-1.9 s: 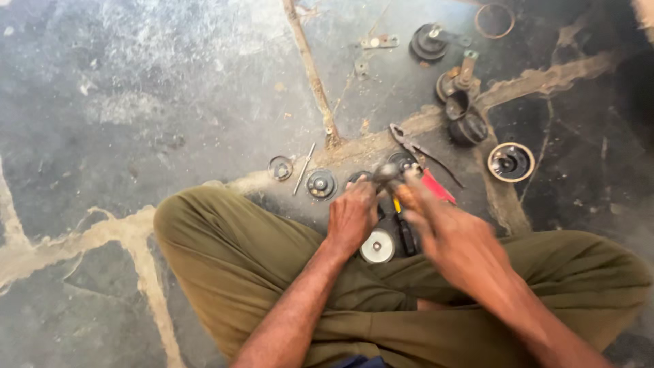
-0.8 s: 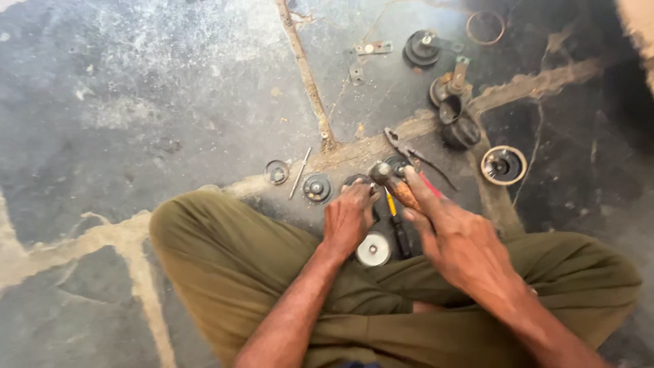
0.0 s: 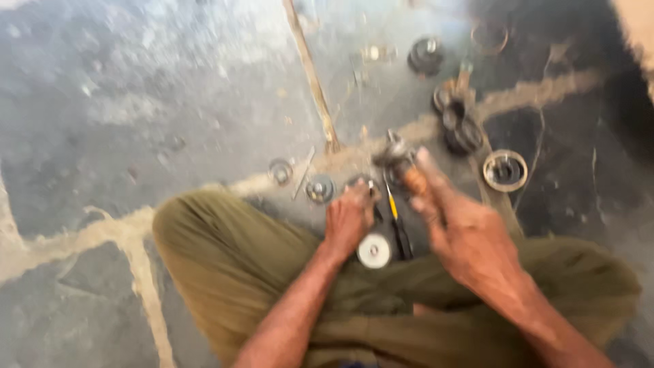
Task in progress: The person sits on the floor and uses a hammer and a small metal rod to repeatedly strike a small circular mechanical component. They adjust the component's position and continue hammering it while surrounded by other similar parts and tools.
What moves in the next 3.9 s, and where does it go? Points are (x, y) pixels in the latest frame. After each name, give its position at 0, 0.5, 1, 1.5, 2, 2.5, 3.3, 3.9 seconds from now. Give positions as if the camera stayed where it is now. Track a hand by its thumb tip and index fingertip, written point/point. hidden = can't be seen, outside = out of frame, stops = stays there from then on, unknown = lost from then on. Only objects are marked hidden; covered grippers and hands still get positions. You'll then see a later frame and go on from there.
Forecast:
ball-peen hammer with wooden handle: (417, 184) (444, 176) (389, 172) (410, 189) (443, 198) (465, 181) (424, 200) (421, 203)
round black horn component with bracket: (362, 188) (363, 189) (363, 186) (364, 189) (380, 187) stops
left hand: (371, 197)/(370, 191) (377, 194)/(368, 195) (371, 203)/(375, 191) (369, 213)/(381, 184) (359, 192)/(347, 161) (177, 238)/(152, 233) (125, 247)/(156, 221) (129, 246)/(160, 219)
right hand: (416, 206)/(423, 154) (443, 192)/(455, 153) (373, 188)/(396, 186) (407, 209)/(420, 192) (436, 216)/(440, 196) (462, 188)/(468, 170) (426, 204)/(421, 185) (422, 205)/(414, 186)

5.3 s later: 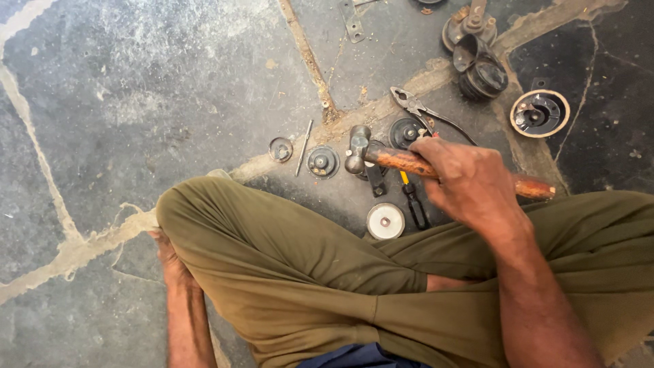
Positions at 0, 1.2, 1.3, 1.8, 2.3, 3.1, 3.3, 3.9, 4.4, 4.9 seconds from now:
ball-peen hammer with wooden handle: (429, 168) (415, 176) (421, 177) (427, 173) (512, 128) (554, 125) (548, 156) (486, 187) (479, 186) (455, 188)
short metal punch rod: hidden hidden hidden hidden (383, 155) (392, 153) (403, 153) (410, 150) (408, 148) (410, 153)
round black horn component with bracket: (372, 164) (372, 164) (372, 164) (381, 150) (395, 147) (391, 145) (380, 149) (370, 148) stops
left hand: (152, 235)/(185, 205) (155, 228)/(184, 202) (156, 222)/(179, 208) (393, 181)/(392, 164) (397, 162)/(394, 153) (397, 163)/(398, 155) (396, 165)/(397, 152) (393, 163)/(400, 152) stops
right hand: (428, 175)/(417, 146) (412, 173)/(400, 160) (415, 172)/(402, 157) (426, 179)/(415, 158) (481, 120)/(510, 105) (516, 131)/(539, 106) (515, 182)/(539, 139) (456, 196)/(479, 156) (468, 206)/(492, 145) (449, 214)/(464, 154)

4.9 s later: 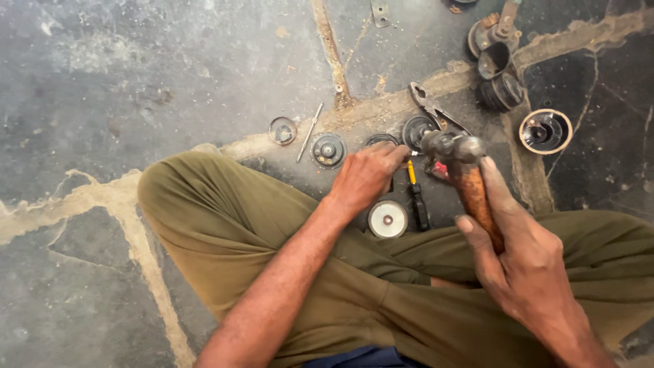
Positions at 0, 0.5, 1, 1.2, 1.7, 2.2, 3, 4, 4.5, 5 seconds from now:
ball-peen hammer with wooden handle: (476, 197) (471, 186) (496, 185) (461, 185) (448, 178) (478, 177) (466, 155) (440, 143) (473, 146) (459, 171)
left hand: (396, 163)/(404, 151) (388, 163)/(403, 151) (394, 162)/(405, 149) (399, 162)/(401, 150) (398, 163)/(399, 152) (397, 167)/(400, 155) (400, 169)/(405, 158) (409, 166)/(411, 150) (397, 160)/(401, 149) (399, 161)/(400, 151)
right hand: (465, 221)/(491, 164) (459, 214)/(484, 146) (481, 194)/(522, 139) (448, 204)/(468, 140) (449, 207)/(452, 148) (465, 186)/(497, 128) (436, 154)/(459, 135) (424, 146)/(444, 122) (442, 161)/(473, 132) (448, 187)/(464, 129)

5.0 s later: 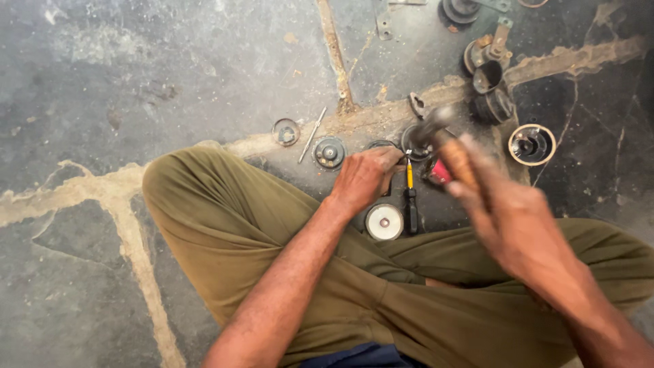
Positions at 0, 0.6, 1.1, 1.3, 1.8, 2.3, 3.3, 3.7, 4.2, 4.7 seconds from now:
ball-peen hammer with wooden handle: (462, 172) (446, 171) (462, 169) (438, 167) (471, 175) (436, 145) (520, 137) (492, 147) (442, 150) (440, 168)
round black horn component with bracket: (382, 154) (381, 156) (381, 154) (380, 153) (380, 150) (391, 157) (391, 165) (388, 164) (380, 160) (381, 157)
left hand: (399, 165)/(399, 156) (399, 167)/(400, 154) (402, 169)/(400, 156) (402, 166)/(401, 152) (395, 168)/(397, 155) (400, 177)/(404, 150) (398, 188)/(371, 151) (381, 164)/(354, 132) (372, 159)/(345, 135) (377, 155)/(358, 116)
right hand: (452, 187)/(467, 133) (443, 189)/(450, 136) (450, 183)/(467, 142) (423, 182)/(447, 131) (450, 193)/(466, 152) (409, 148)/(430, 137) (493, 124)/(502, 128) (463, 140)/(481, 142) (422, 158)/(443, 148) (413, 171)/(430, 159)

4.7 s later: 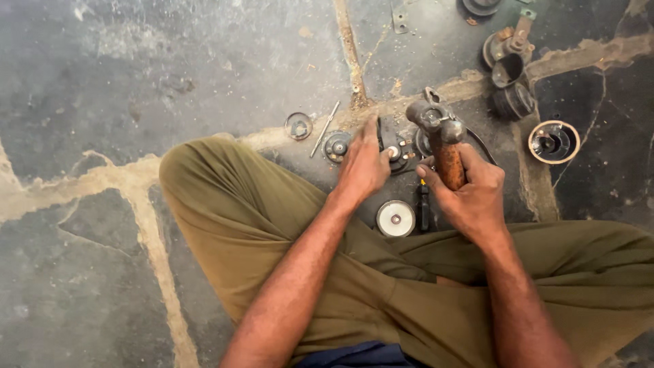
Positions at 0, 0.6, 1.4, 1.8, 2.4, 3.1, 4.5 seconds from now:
ball-peen hammer with wooden handle: (450, 166) (437, 171) (446, 173) (432, 164) (531, 178) (467, 189) (456, 181)
short metal punch rod: hidden hidden hidden hidden (421, 158) (416, 160) (407, 154)
left hand: (387, 151)/(369, 111) (394, 144)/(387, 117) (402, 155)/(396, 121) (417, 174)/(420, 143) (412, 167)/(415, 160) (412, 166)/(414, 158) (406, 162)/(407, 154)
right hand: (420, 168)/(439, 157) (417, 175)/(436, 163) (426, 174)/(445, 166) (419, 168)/(435, 161) (497, 193)/(521, 172) (459, 200)/(481, 157) (464, 186)/(485, 146)

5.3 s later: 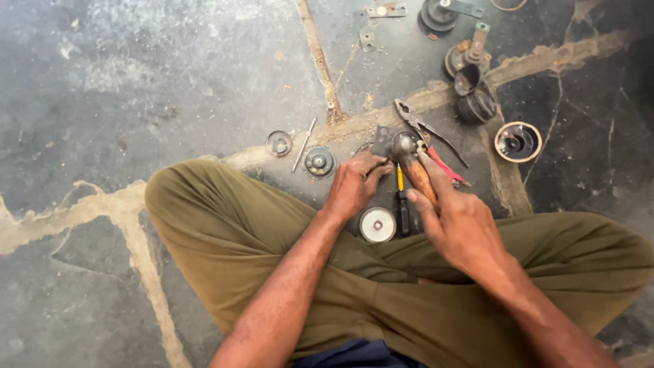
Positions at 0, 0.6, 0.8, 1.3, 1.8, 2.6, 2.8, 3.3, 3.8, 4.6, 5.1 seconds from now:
ball-peen hammer with wooden handle: (421, 182) (443, 171) (414, 136) (414, 166) (552, 155) (526, 135) (511, 167) (451, 180) (446, 173) (453, 167) (436, 167)
short metal punch rod: (388, 160) (391, 159) (389, 162) (373, 172) (374, 153) (391, 154) (393, 161) (390, 159) (394, 159) stops
right hand: (417, 191)/(425, 147) (410, 169)/(437, 149) (395, 147)/(412, 126) (393, 175)/(410, 152) (513, 143)/(537, 138) (509, 136)/(517, 134) (474, 182)/(497, 172) (442, 187)/(462, 158) (428, 193)/(441, 143) (416, 173)/(430, 125) (419, 187)/(431, 145)

